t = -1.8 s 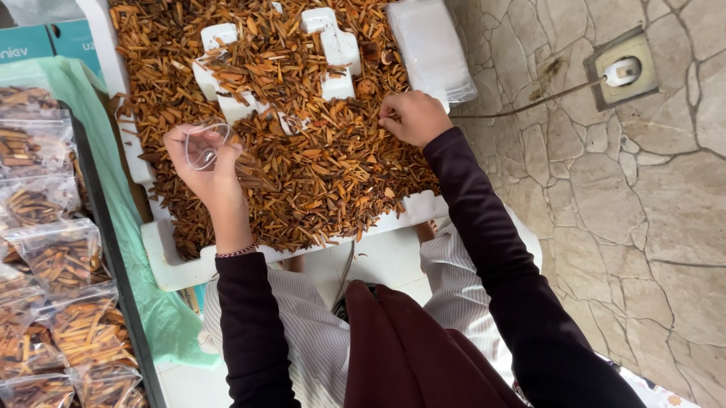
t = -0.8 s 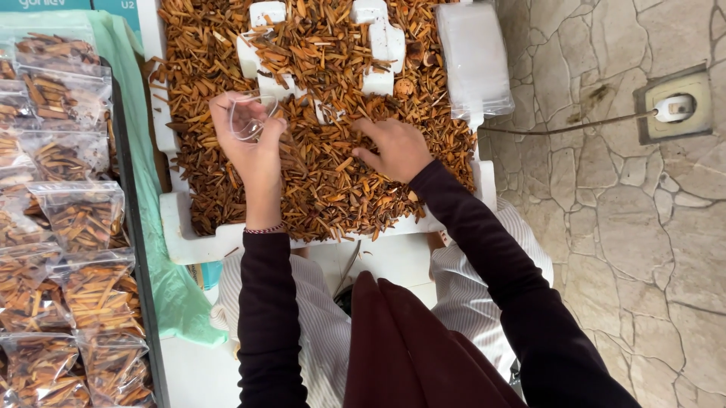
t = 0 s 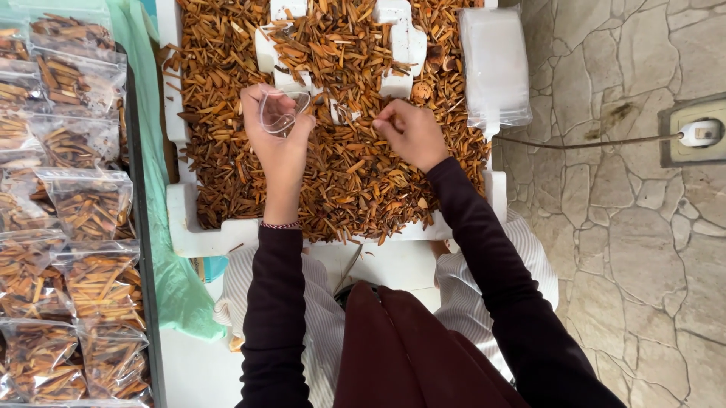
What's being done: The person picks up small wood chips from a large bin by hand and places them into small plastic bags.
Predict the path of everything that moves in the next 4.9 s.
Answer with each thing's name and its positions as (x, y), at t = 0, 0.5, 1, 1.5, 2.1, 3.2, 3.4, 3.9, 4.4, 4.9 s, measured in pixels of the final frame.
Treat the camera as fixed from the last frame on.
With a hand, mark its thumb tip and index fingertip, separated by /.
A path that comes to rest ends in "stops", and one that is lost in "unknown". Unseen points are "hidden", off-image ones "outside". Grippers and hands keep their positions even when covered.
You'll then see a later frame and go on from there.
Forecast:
small clear plastic zip bag: (285, 116) (278, 115) (271, 115) (270, 116) (270, 116) (273, 117) (270, 119) (262, 118) (242, 123) (225, 129)
small bunch of brown wood chips: hidden (414, 105) (412, 108) hidden hidden (382, 132) (379, 126) (381, 119) (381, 117) hidden
left hand: (309, 116)/(279, 97) (302, 115)/(271, 99) (295, 115)/(264, 98) (294, 114)/(262, 97) (295, 115)/(263, 98) (300, 117)/(267, 100) (296, 117)/(263, 99) (289, 117)/(256, 101) (271, 123)/(235, 107) (254, 128)/(216, 113)
right hand: (377, 122)/(381, 120) (416, 97)/(412, 110) (418, 86)/(405, 98) (366, 127)/(364, 116) (390, 104)/(388, 112) (383, 125)/(376, 133) (383, 120)/(377, 130) (384, 120)/(384, 130) (390, 112)/(382, 113) (322, 160)/(335, 152)

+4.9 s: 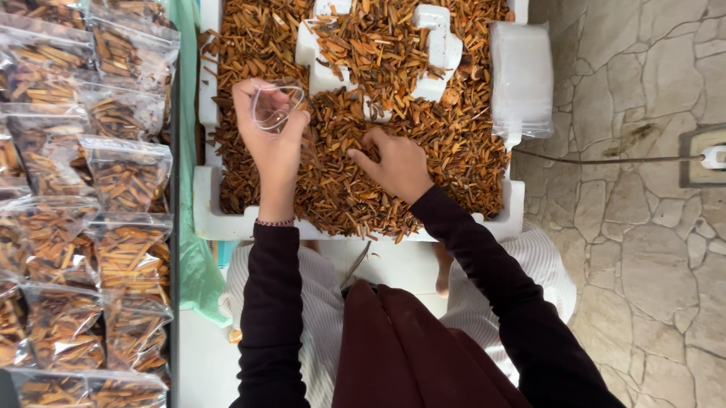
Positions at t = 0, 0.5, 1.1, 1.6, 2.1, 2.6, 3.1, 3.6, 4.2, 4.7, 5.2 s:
small clear plastic zip bag: (278, 110) (283, 111) (249, 117) (209, 136) (200, 138) (200, 140) (223, 134) (255, 123) (274, 118) (277, 119) (309, 115)
small bunch of brown wood chips: hidden hidden hidden hidden hidden hidden hidden (402, 124) (441, 122) (443, 127) (444, 131)
left hand: (304, 112)/(272, 93) (303, 112)/(278, 95) (272, 116)/(241, 104) (229, 132)/(199, 128) (224, 135)/(189, 129) (224, 137)/(191, 133) (245, 131)/(214, 124) (277, 119)/(248, 113) (295, 118)/(269, 107) (298, 118)/(274, 107) (327, 116)/(306, 104)
right hand: (355, 152)/(368, 146) (371, 143)/(367, 138) (353, 126)/(356, 134) (337, 154)/(339, 151) (325, 191)/(338, 174) (332, 185)/(343, 173) (347, 150)/(349, 163) (406, 117)/(412, 125) (437, 110)/(436, 117) (423, 129)/(429, 154) (400, 168)/(419, 177)

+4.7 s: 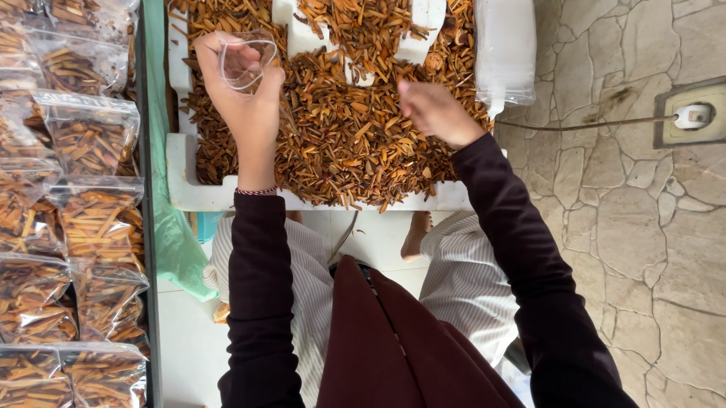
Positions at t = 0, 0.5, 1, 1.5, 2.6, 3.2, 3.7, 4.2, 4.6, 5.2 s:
small clear plastic zip bag: (248, 67) (283, 64) (331, 71) (392, 97) (308, 86) (334, 95) (360, 55) (336, 122) (303, 117) (269, 69)
small bunch of brown wood chips: (423, 84) (425, 88) (427, 93) (423, 67) hidden hidden hidden hidden hidden hidden
left hand: (271, 69)/(244, 52) (302, 68)/(278, 50) (341, 77)/(330, 51) (399, 110)/(393, 86) (293, 82)/(290, 41) (326, 74)/(325, 20) (365, 54)/(368, 55) (344, 120)/(370, 81) (312, 97)/(299, 59) (270, 64)/(249, 32)
right hand: (404, 87)/(410, 115) (381, 130)/(400, 140) (431, 62)/(435, 77) (448, 35)/(430, 55) (520, 9)/(498, 24) (339, 136)/(338, 104) (355, 103)/(352, 86) (330, 152)/(324, 141) (326, 165)/(329, 160) (369, 14)/(376, 5)

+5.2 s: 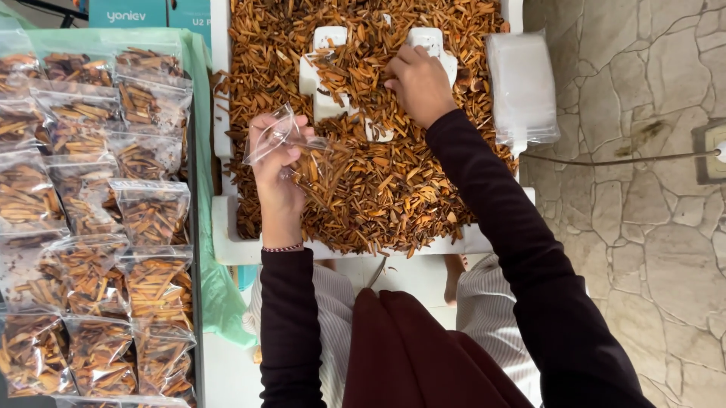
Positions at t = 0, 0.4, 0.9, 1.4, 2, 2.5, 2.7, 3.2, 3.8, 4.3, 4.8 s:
small clear plastic zip bag: (297, 153) (304, 154) (309, 154) (305, 157) (309, 157) (313, 158) (316, 156) (340, 145) (346, 146) stops
few orange-brown wood chips: hidden hidden hidden hidden hidden (415, 126) (423, 136) (436, 133) (431, 128) stops
left hand: (298, 150)/(280, 124) (303, 158)/(286, 130) (311, 159)/(292, 128) (307, 161)/(289, 130) (320, 162)/(298, 132) (324, 161)/(302, 132) (329, 161)/(307, 133) (353, 154)/(332, 125) (361, 156)/(340, 126) stops
right hand: (387, 82)/(392, 75) (409, 77)/(411, 78) (407, 106)/(400, 109) (394, 135)/(398, 119) (394, 140)/(399, 121) (404, 135)/(403, 124) (426, 133)/(416, 128) (450, 137)/(426, 121) (435, 136)/(420, 119) (441, 136)/(418, 115) (438, 135)/(422, 113)

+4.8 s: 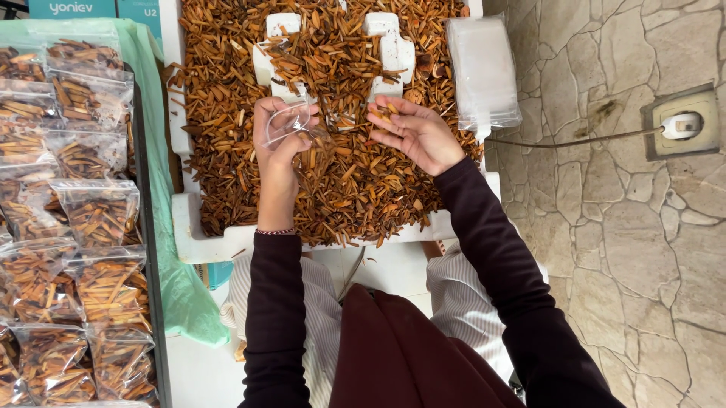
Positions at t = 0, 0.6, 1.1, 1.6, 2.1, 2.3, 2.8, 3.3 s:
small clear plastic zip bag: (295, 130) (299, 128) (337, 136) (334, 138) (336, 138) (337, 137) (366, 147) (364, 146)
few orange-brown wood chips: (386, 110) (391, 114) (382, 109) (387, 112) (387, 105) (386, 105) (386, 115) (386, 125)
left hand: (310, 142)/(288, 112) (315, 142)/(292, 111) (344, 147)/(335, 123) (343, 147)/(333, 123) (343, 145)/(334, 125) (343, 146)/(334, 126) (371, 161)/(364, 137) (376, 154)/(361, 129)
right hand: (393, 120)/(377, 99) (400, 110)/(378, 98) (393, 116)/(376, 96) (390, 113)/(376, 100) (394, 104)/(376, 98) (396, 103)/(379, 97) (394, 112)/(372, 106) (387, 134)/(367, 123)

